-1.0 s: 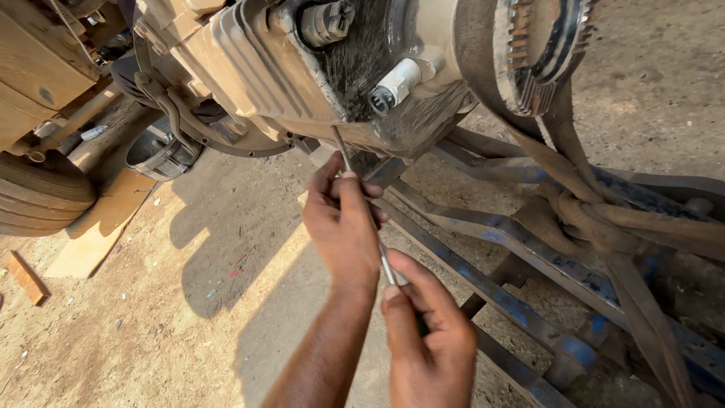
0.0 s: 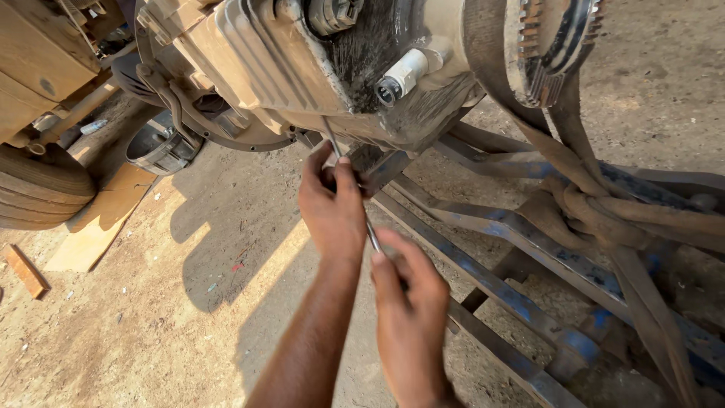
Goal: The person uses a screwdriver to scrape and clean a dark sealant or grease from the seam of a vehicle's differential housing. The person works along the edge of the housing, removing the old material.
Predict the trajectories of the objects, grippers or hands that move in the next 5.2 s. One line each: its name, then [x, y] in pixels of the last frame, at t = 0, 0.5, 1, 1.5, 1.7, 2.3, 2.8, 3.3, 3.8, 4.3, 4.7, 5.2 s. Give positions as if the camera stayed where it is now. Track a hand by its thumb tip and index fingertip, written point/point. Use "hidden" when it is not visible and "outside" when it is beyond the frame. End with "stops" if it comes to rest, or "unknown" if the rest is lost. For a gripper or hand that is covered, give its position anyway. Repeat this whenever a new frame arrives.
long screwdriver with dark green handle: [368, 229] [366, 221] [403, 225] [359, 224] [345, 220] [367, 212] [321, 180] [319, 178] [369, 196] [422, 233] [495, 245] outside
left hand: [344, 162]/[335, 146] [365, 168]/[344, 145] [312, 134]/[290, 119] [334, 103]/[270, 61] [337, 116]/[258, 57] [305, 145]/[281, 66] [300, 152]/[280, 74] [297, 150]/[276, 68] [295, 141]/[275, 70] [311, 128]/[289, 63] [305, 128]/[286, 76] [334, 121]/[279, 70]
right hand: [381, 275]/[381, 249] [379, 261]/[379, 232] [410, 262]/[408, 234] [373, 265]/[371, 239] [360, 256]/[359, 233] [379, 255]/[379, 229] [331, 205]/[327, 191] [332, 196]/[331, 184] [396, 223]/[387, 208] [439, 265]/[431, 245] [493, 343]/[480, 325] [564, 264]/[517, 276]

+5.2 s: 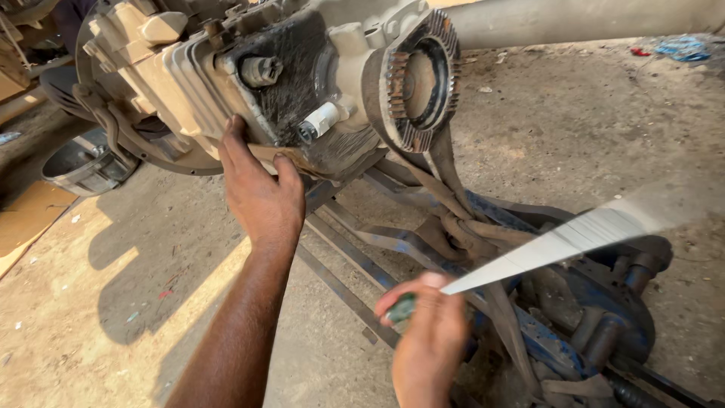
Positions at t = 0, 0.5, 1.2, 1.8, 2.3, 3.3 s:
long screwdriver with dark green handle: [532, 256] [521, 225] [448, 232] [351, 300] [351, 253] [371, 229]
left hand: [276, 161]/[233, 120] [284, 162]/[235, 121] [289, 161]/[236, 120] [296, 160]/[236, 120] [302, 161]/[239, 122] [304, 164]/[238, 122]
right hand: [435, 277]/[408, 288] [450, 282]/[433, 281] [414, 287]/[411, 292] [349, 354]/[348, 340] [364, 309]/[365, 269] [379, 288]/[382, 246]

